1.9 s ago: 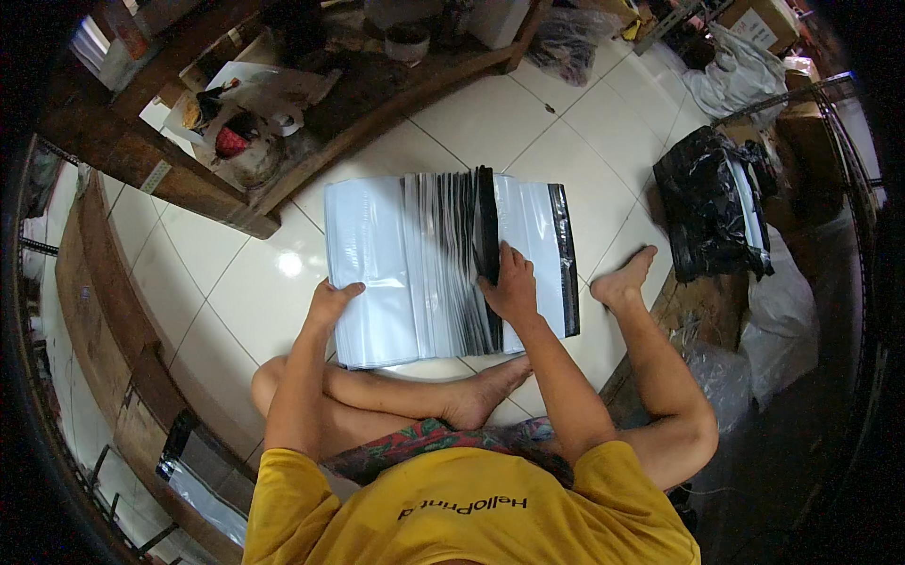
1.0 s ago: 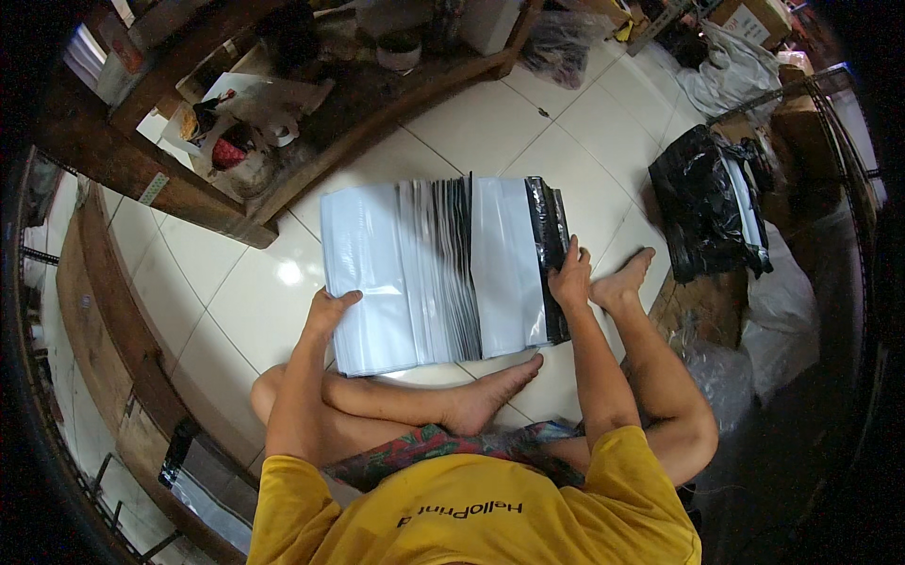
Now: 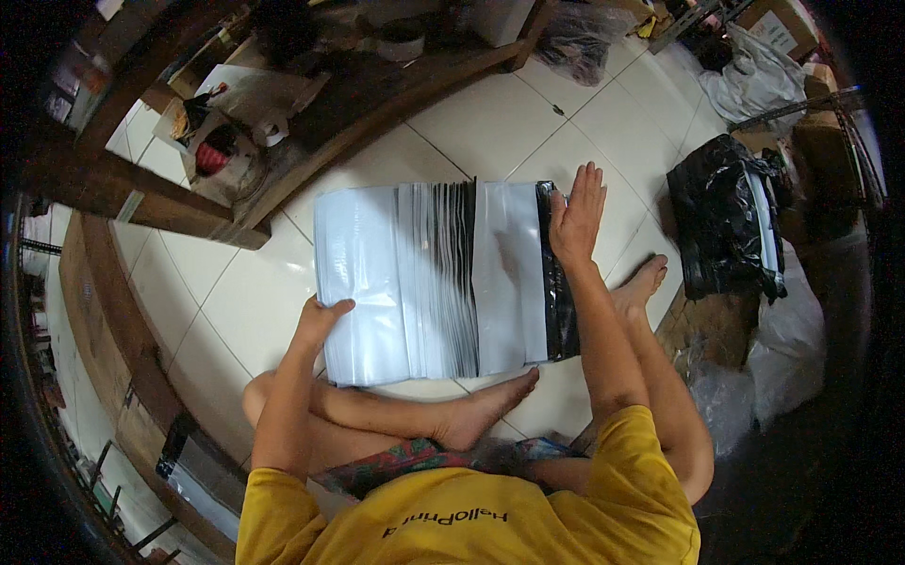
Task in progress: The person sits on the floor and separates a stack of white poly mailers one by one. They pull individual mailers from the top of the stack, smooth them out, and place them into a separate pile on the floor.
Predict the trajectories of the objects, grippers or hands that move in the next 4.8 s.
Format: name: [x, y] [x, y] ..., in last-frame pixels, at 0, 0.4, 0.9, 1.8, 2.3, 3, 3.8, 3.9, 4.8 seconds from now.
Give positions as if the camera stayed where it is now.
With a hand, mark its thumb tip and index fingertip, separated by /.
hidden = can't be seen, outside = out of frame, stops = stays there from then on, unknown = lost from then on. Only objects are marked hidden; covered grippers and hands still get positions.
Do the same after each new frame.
right hand: [552, 197]/[581, 170] [523, 217]/[548, 193] [536, 205]/[546, 187] [471, 258]/[503, 224] [458, 286]/[449, 245] [489, 265]/[493, 240] [503, 271]/[530, 238] [505, 270]/[530, 238] [517, 222]/[547, 196]

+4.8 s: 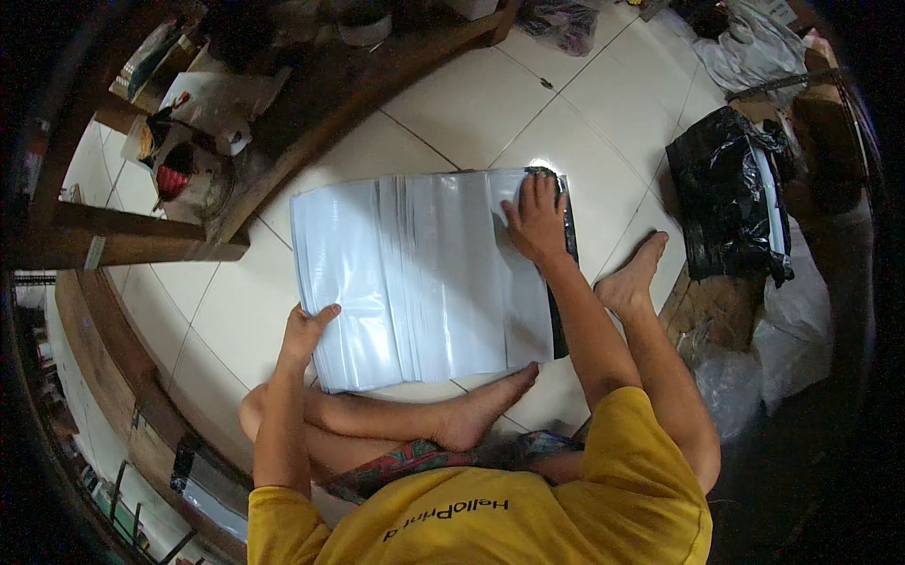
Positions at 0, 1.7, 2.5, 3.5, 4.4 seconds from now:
right hand: [504, 208]/[535, 178] [431, 311]/[408, 277] [571, 273]/[570, 260] [517, 261]/[556, 215] [518, 361]/[485, 336]

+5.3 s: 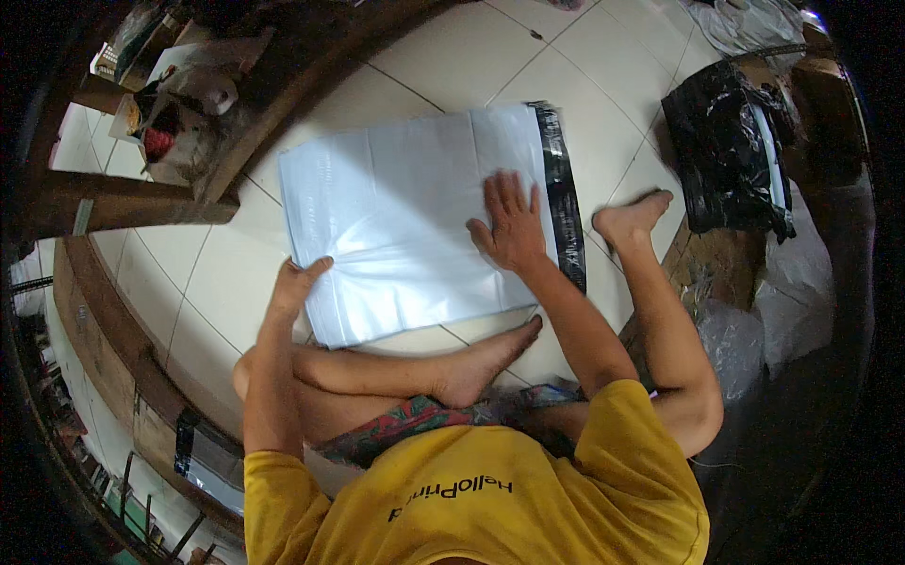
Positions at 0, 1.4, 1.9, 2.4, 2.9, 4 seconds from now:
left hand: [330, 261]/[320, 259] [353, 257]/[309, 222] [389, 277]/[372, 237] [385, 271]/[365, 226] [387, 268]/[367, 225] [436, 319]/[443, 309]
right hand: [467, 225]/[485, 179] [477, 131]/[485, 112] [335, 256]/[331, 205] [474, 154]/[502, 116] [459, 244]/[472, 200] [421, 154]/[427, 140]

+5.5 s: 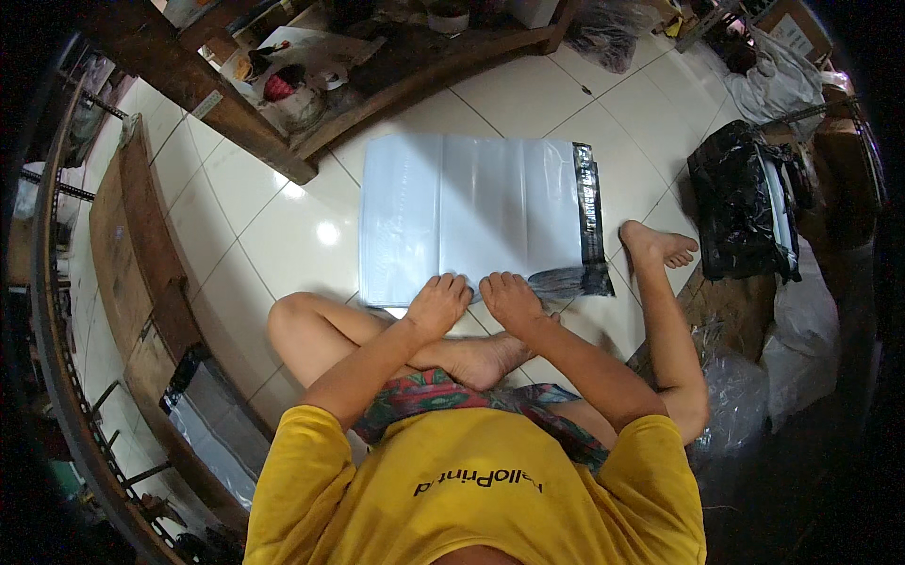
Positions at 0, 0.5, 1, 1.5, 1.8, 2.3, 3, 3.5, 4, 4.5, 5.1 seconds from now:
stack of white poly mailers: [481, 215] [481, 215] [482, 216] [480, 214] [480, 213] [492, 210] [498, 205] [497, 200] [499, 195] [497, 195] [498, 213]
left hand: [459, 309]/[460, 294] [444, 299]/[452, 283] [425, 294]/[436, 274] [410, 291]/[423, 266] [400, 285]/[414, 258] [406, 287]/[419, 261] [395, 276]/[398, 260] [399, 239]/[392, 231] [388, 225]/[373, 218] [416, 269]/[427, 231] [397, 225]/[395, 228]
right hand: [493, 302]/[492, 289] [501, 297]/[497, 287] [533, 289]/[528, 273] [548, 286]/[541, 276] [550, 288]/[539, 275] [568, 280]/[558, 270] [602, 275]/[604, 264] [597, 233]/[605, 227] [570, 258]/[557, 227] [582, 258]/[569, 228] [602, 244]/[607, 239]

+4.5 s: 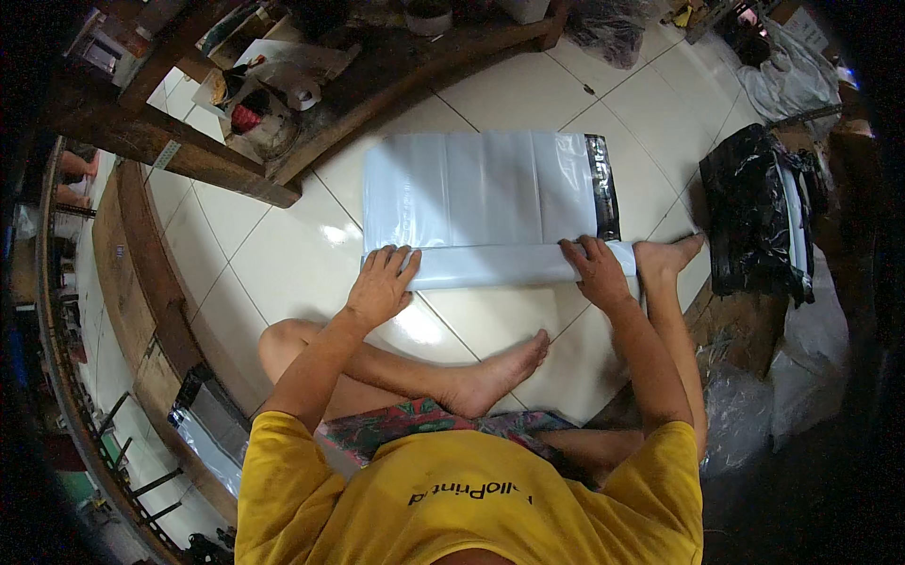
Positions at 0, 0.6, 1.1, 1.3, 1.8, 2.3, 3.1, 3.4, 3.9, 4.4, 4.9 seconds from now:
stack of white poly mailers: [489, 210] [491, 230] [485, 232] [486, 231] [482, 233] [485, 227] [491, 195] [504, 220] [558, 192] [568, 143] [564, 158]
left hand: [406, 291]/[415, 252] [383, 248]/[382, 249] [355, 250]/[357, 252] [350, 246]/[356, 249] [343, 250]/[342, 245] [431, 281]/[435, 242] [462, 233]/[469, 182] [480, 241]/[485, 228] [529, 292]/[488, 190] [522, 263]/[491, 145] [533, 297]/[460, 183]
right hand: [582, 275]/[568, 243] [604, 259]/[610, 252] [600, 253]/[612, 246] [606, 254]/[616, 249] [599, 251]/[612, 241] [558, 287]/[555, 245] [540, 246]/[546, 227] [539, 232]/[520, 229] [528, 230]/[547, 200] [505, 221]/[561, 174] [511, 300]/[565, 200]

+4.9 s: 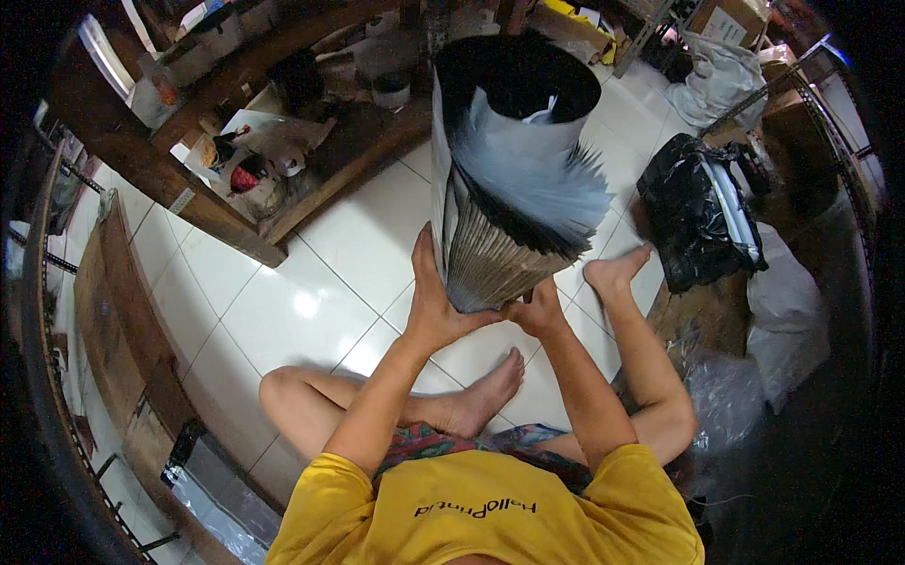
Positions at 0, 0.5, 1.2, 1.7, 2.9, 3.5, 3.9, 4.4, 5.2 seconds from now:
stack of white poly mailers: [509, 198] [515, 216] [503, 223] [489, 218] [467, 243] [453, 258] [463, 248] [447, 246] [480, 215]
left hand: [502, 315]/[429, 228] [511, 324]/[424, 262] [519, 326]/[419, 279] [498, 312]/[419, 275] [496, 328]/[403, 268] [495, 322]/[399, 261] [492, 318]/[407, 256] [492, 322]/[402, 252] [485, 314]/[408, 248]
right hand: [483, 316]/[515, 233] [512, 322]/[534, 219] [557, 269]/[538, 181] [587, 213]/[551, 64] [347, 172]/[396, 65] [329, 223]/[340, 71] [364, 177]/[373, 58] [370, 230]/[358, 61] [335, 101]/[367, 33]

